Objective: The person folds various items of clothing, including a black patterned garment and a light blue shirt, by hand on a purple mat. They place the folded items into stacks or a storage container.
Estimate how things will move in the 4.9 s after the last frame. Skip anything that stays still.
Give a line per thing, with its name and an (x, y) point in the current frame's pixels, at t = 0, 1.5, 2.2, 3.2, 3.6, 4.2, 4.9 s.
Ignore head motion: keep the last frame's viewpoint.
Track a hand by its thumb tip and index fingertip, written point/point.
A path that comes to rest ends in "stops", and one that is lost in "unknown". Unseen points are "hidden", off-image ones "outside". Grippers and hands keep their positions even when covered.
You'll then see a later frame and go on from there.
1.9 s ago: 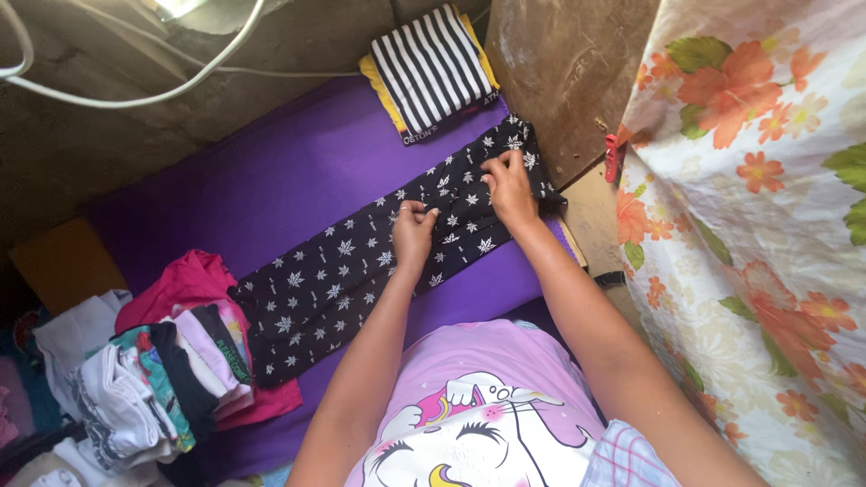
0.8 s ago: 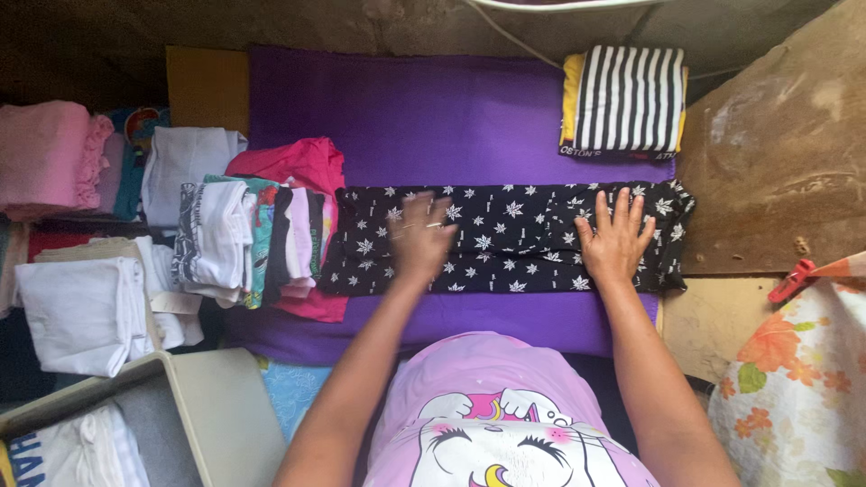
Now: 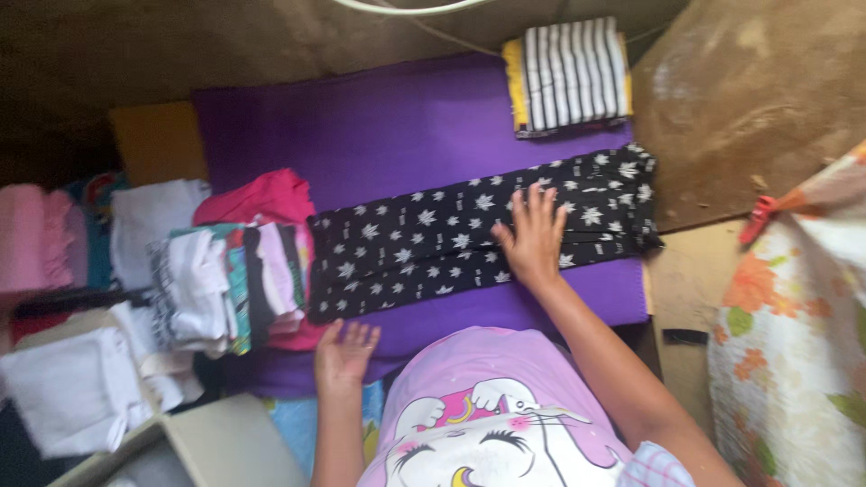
black leaf-patterned garment: (480, 233) (417, 270) (504, 228) (531, 227) stops
left hand: (337, 325)/(335, 322) (304, 292)/(292, 285) (445, 257)/(447, 241) (438, 235)/(418, 206) (429, 238)/(414, 211) (448, 262)/(434, 225) (448, 250)/(437, 221)
right hand: (495, 227)/(519, 193) (460, 224)/(425, 221) (545, 210)/(538, 204) (458, 256)/(459, 225) (527, 199)/(543, 166) (492, 247)/(501, 213) (516, 195)/(525, 168)

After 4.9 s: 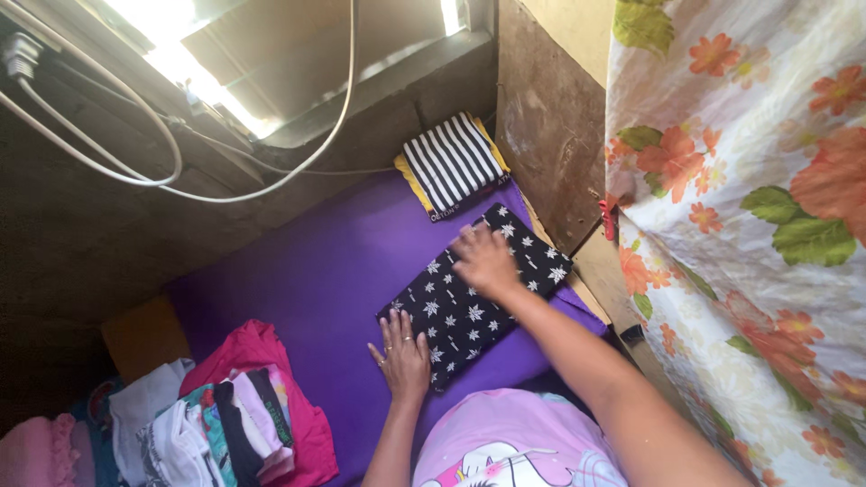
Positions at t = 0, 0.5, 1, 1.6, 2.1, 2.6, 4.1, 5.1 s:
black leaf-patterned garment: (471, 294) (471, 294) (453, 287) (458, 329) (448, 311) (448, 311) (467, 278) (450, 291)
left hand: (419, 333)/(401, 312) (395, 375)/(401, 344) (408, 339)/(421, 310) (380, 348)/(392, 345) (415, 335)/(398, 311) (382, 336)/(357, 322) (421, 260)/(410, 243) (413, 251)/(420, 283)
right hand: (457, 264)/(456, 239) (482, 296)/(476, 265) (515, 289)/(487, 263) (495, 267)/(486, 251) (417, 338)/(405, 313) (448, 285)/(450, 253) (479, 297)/(476, 288) (433, 337)/(420, 315)

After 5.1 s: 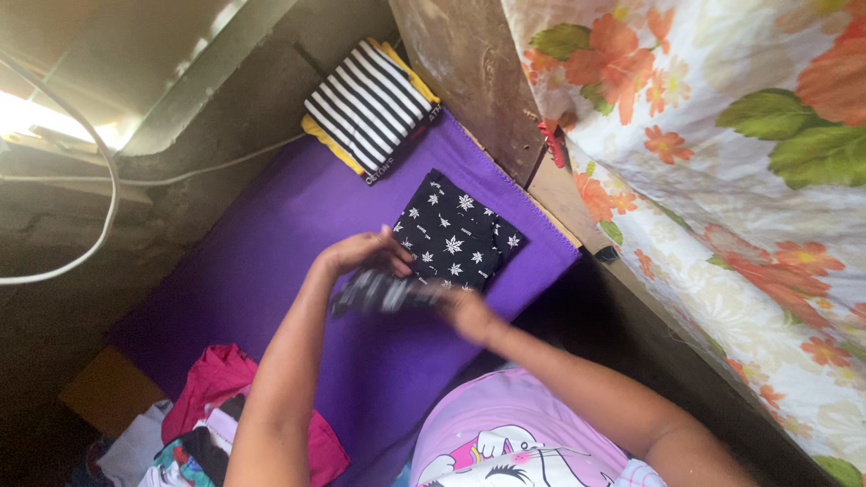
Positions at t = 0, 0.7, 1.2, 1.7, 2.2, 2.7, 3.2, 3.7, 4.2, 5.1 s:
black leaf-patterned garment: (440, 250) (473, 232) (470, 241) (464, 237) (473, 242) (441, 239) (355, 324) (223, 322) (216, 339) (211, 331)
light blue collared shirt: (133, 444) (133, 444) (133, 444) (133, 444) (133, 444) (133, 444) (133, 444) (133, 444) (133, 444) outside
left hand: (387, 225)/(406, 254) (433, 197)/(428, 196) (428, 204)/(419, 206) (417, 203)/(410, 207) (447, 263)/(441, 258) (411, 266)/(395, 251) (323, 350)/(314, 338) (354, 377)/(341, 376) (347, 378)/(331, 379) (349, 373)/(338, 373)
right hand: (436, 309)/(416, 290) (485, 260)/(478, 250) (490, 280)/(501, 271) (420, 242)/(427, 203) (455, 227)/(461, 190) (426, 221)/(424, 198) (349, 291)/(337, 322) (211, 323)/(191, 314) (181, 345)/(155, 339) (197, 445)/(193, 426)

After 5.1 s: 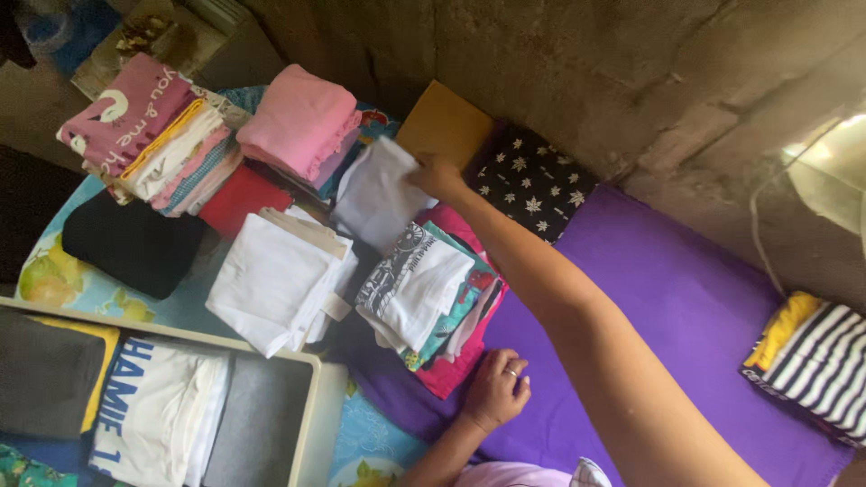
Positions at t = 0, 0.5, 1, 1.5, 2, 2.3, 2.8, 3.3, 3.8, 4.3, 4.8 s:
light blue collared shirt: (379, 192) (761, 322) (642, 407) (609, 416) (609, 426) (614, 421) (659, 451) (656, 456) (661, 468) (689, 444) (682, 431)
left hand: (527, 381)/(524, 365) (527, 376)/(525, 364) (584, 381)/(564, 347) (520, 385)/(509, 358) (542, 409)/(536, 385) (545, 407)/(540, 384) (536, 401)/(532, 379) (582, 429)/(600, 399) (561, 353)/(558, 309) (573, 320)/(573, 295) (570, 358)/(573, 339)
right hand: (410, 180)/(421, 165) (722, 353)/(738, 336) (644, 436)/(708, 427) outside (545, 455)/(581, 413) (581, 446)/(582, 408) outside outside/(704, 479) outside/(788, 477) (774, 475)/(819, 469) (712, 464)/(736, 453)

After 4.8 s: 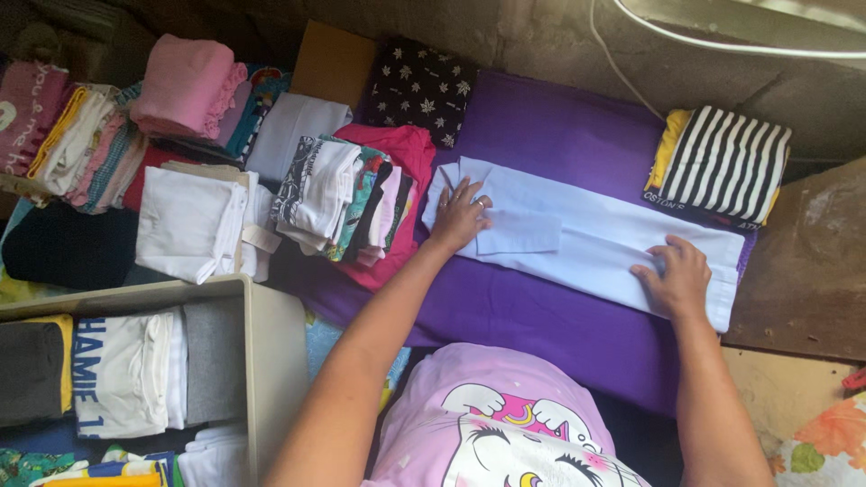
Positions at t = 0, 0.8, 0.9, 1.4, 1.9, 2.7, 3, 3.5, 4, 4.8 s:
light blue collared shirt: (582, 241) (572, 248) (572, 248) (572, 248) (572, 248) (566, 256) (564, 252) (568, 256) (557, 262) (559, 261)
left hand: (489, 225)/(486, 207) (483, 298)/(488, 276) (491, 294)/(500, 263) (470, 285)/(474, 250) (471, 239)/(472, 227) (482, 172)/(490, 172) (487, 189)/(495, 180) (489, 221)/(486, 205) (469, 251)/(466, 226) (444, 301)/(431, 291)
right hand: (634, 270)/(652, 253) (571, 312)/(583, 299) (499, 307)/(515, 271) (622, 313)/(668, 299) (628, 284)/(667, 259) (709, 215)/(704, 212) (720, 201)/(718, 198) (696, 280)/(699, 262) (642, 290)/(668, 273) (672, 376)/(676, 361)

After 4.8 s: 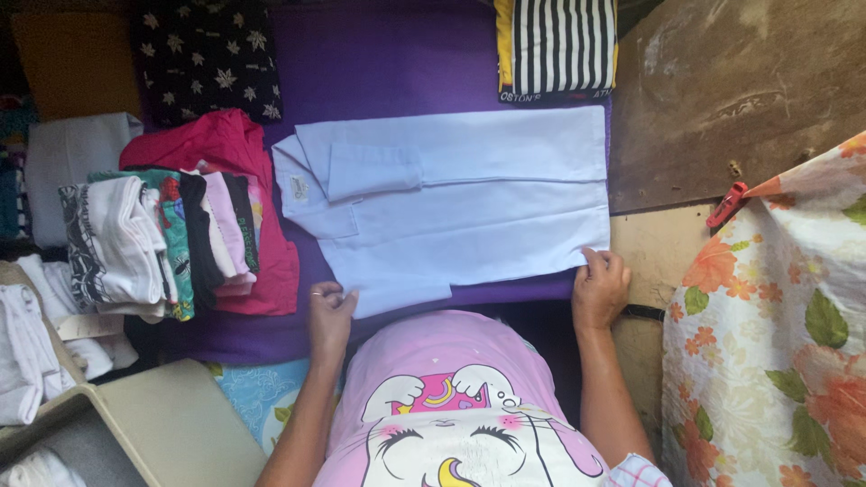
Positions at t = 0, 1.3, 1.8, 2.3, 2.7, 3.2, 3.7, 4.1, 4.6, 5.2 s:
light blue collared shirt: (447, 203) (448, 189) (444, 219) (444, 219) (435, 218) (431, 218) (443, 215) (425, 226) (452, 225) (385, 231)
left hand: (357, 289)/(341, 284) (319, 253)/(324, 239) (427, 254)/(415, 214) (426, 247)/(415, 208) (426, 244)/(414, 204) (428, 245)/(416, 205) (429, 244)/(418, 205) (429, 244)/(416, 204) (475, 238)/(472, 204) (366, 213)/(385, 206)
right hand: (587, 262)/(586, 248) (574, 229)/(568, 224) (449, 244)/(460, 205) (535, 189)/(564, 149) (556, 200)/(577, 169) (569, 199)/(609, 137) (578, 207)/(592, 173) (619, 189)/(602, 161) (667, 176)/(640, 144) (380, 224)/(378, 199)

